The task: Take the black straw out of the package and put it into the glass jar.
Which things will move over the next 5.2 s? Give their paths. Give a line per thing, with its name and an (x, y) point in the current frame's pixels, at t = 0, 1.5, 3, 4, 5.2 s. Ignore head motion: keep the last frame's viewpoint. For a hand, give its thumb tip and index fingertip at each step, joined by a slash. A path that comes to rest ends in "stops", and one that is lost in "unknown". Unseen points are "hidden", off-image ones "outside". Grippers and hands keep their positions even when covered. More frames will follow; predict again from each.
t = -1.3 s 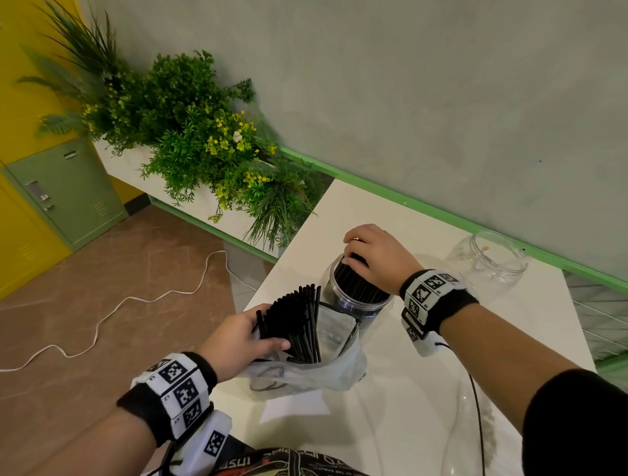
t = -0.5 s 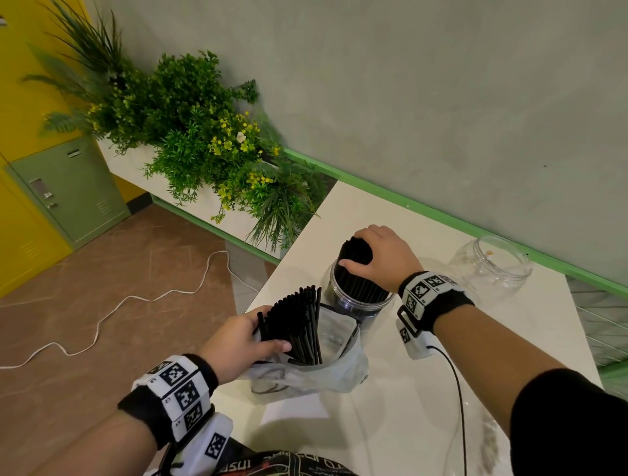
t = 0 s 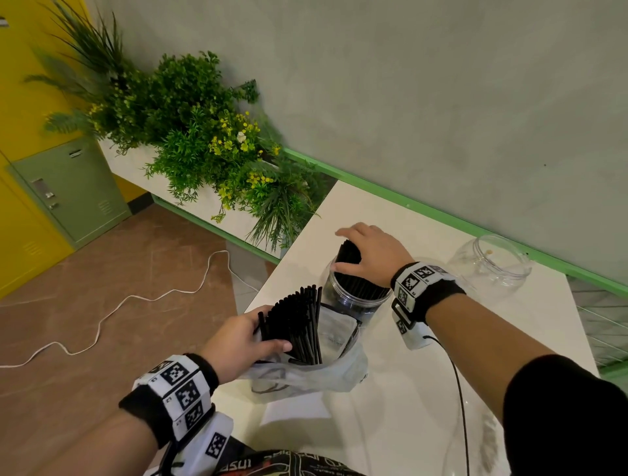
translucent plastic straw package: (313, 363) (294, 368) (310, 378) (315, 379) (317, 375)
bunch of black straws: hidden (305, 326) (347, 330) (410, 283) (385, 263)
bunch of black straws: (282, 326) (280, 325) (280, 336) (287, 338) (286, 339)
left hand: (290, 346)/(288, 320) (288, 347)/(286, 325) (290, 355)/(286, 334) (293, 358)/(290, 333) (295, 359)/(291, 335)
right hand: (332, 264)/(338, 234) (299, 376)/(295, 359) (335, 305)/(342, 303) (427, 232)/(467, 192) (391, 244)/(416, 219)

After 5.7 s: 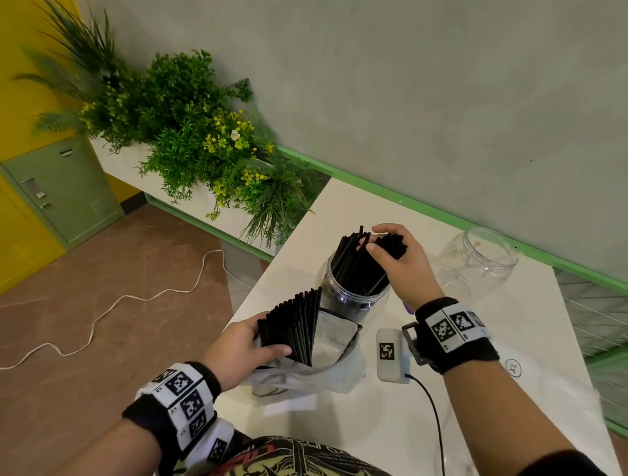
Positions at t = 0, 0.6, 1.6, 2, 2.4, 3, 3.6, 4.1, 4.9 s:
right hand: (370, 245)/(373, 230) (371, 243)/(391, 219) (402, 259)/(398, 247) (398, 267)/(393, 263) (399, 276)/(391, 260) (377, 265)/(373, 254) (364, 285)/(361, 259) (349, 271)/(343, 258) (367, 240)/(365, 232)

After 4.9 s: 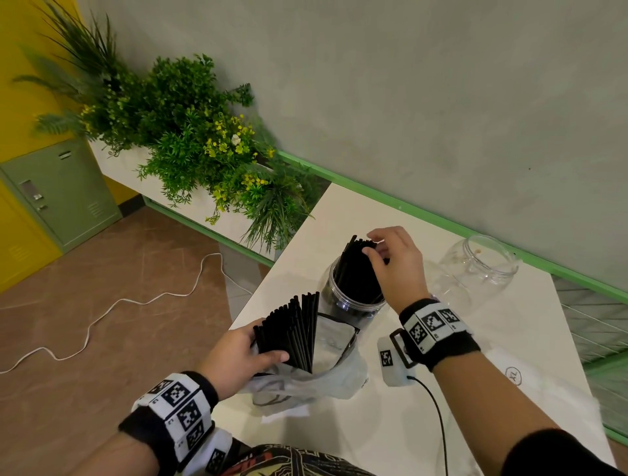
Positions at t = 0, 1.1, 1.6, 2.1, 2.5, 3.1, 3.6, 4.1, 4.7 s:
right hand: (370, 248)/(368, 240) (346, 287)/(347, 248) (338, 269)/(366, 220) (344, 257)/(366, 234) (351, 265)/(369, 224) (339, 252)/(350, 240) (343, 241)/(346, 238) (339, 258)/(336, 250) (338, 250)/(346, 221)

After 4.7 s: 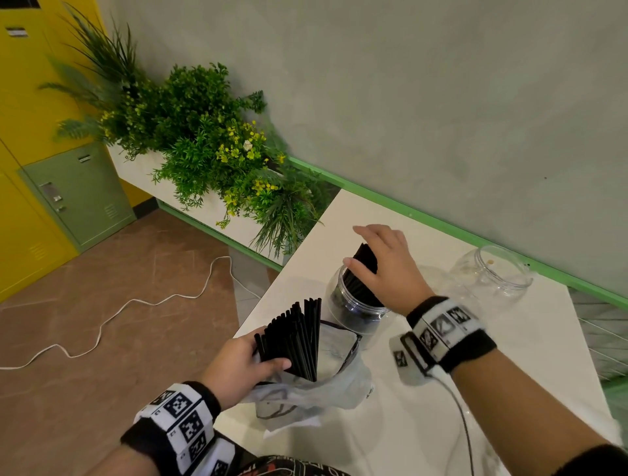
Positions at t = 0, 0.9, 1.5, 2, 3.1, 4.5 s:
translucent plastic straw package: (317, 382) (314, 391) (317, 394) (318, 387) stops
bunch of black straws: hidden (348, 337) (397, 289) (407, 260) (386, 272) hidden
bunch of black straws: (281, 343) (290, 347) stops
left hand: (290, 362)/(285, 348) (296, 362)/(296, 342) stops
right hand: (346, 259)/(355, 229) (328, 322)/(342, 323) (417, 237)/(413, 228) (430, 207)/(433, 203) (378, 259)/(380, 250) (360, 284)/(354, 250)

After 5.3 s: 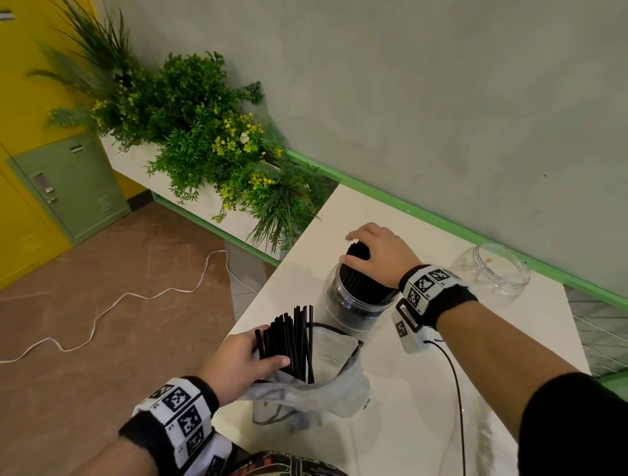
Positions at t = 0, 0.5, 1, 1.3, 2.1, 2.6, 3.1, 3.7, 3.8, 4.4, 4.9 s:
translucent plastic straw package: (313, 383) (306, 395) (303, 395) (310, 356) (341, 384) (338, 382) stops
bunch of black straws: (289, 343) (298, 344) (321, 349) (358, 341) (454, 314) (407, 249) (386, 265) hidden hidden hidden hidden
left hand: (289, 359)/(288, 342) (292, 392)/(290, 327) (297, 382)/(310, 338) (292, 359)/(302, 324) (312, 415)/(325, 370) (337, 379)/(329, 341) (360, 297)/(344, 250) (351, 286)/(346, 257) (352, 286)/(346, 257) (375, 266)/(387, 246) (340, 277)/(346, 256)
right hand: (342, 256)/(347, 239) (298, 360)/(320, 297) (304, 338)/(308, 325) (343, 325)/(347, 322) (410, 312)/(409, 305) (377, 261)/(376, 255) (384, 256)/(408, 219) (369, 261)/(365, 237) (363, 270)/(356, 248) (385, 282)/(387, 264) (365, 294)/(369, 255)

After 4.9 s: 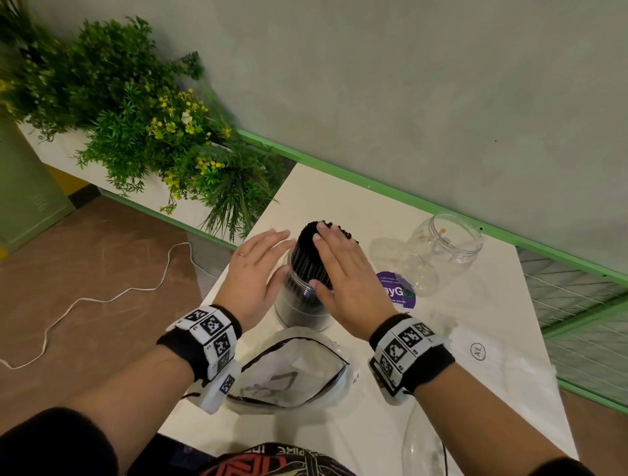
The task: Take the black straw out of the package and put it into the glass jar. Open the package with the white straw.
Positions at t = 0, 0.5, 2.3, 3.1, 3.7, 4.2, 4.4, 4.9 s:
left hand: (287, 264)/(293, 240) (317, 280)/(293, 227) unknown
right hand: (314, 279)/(317, 238) (338, 278)/(357, 237) unknown

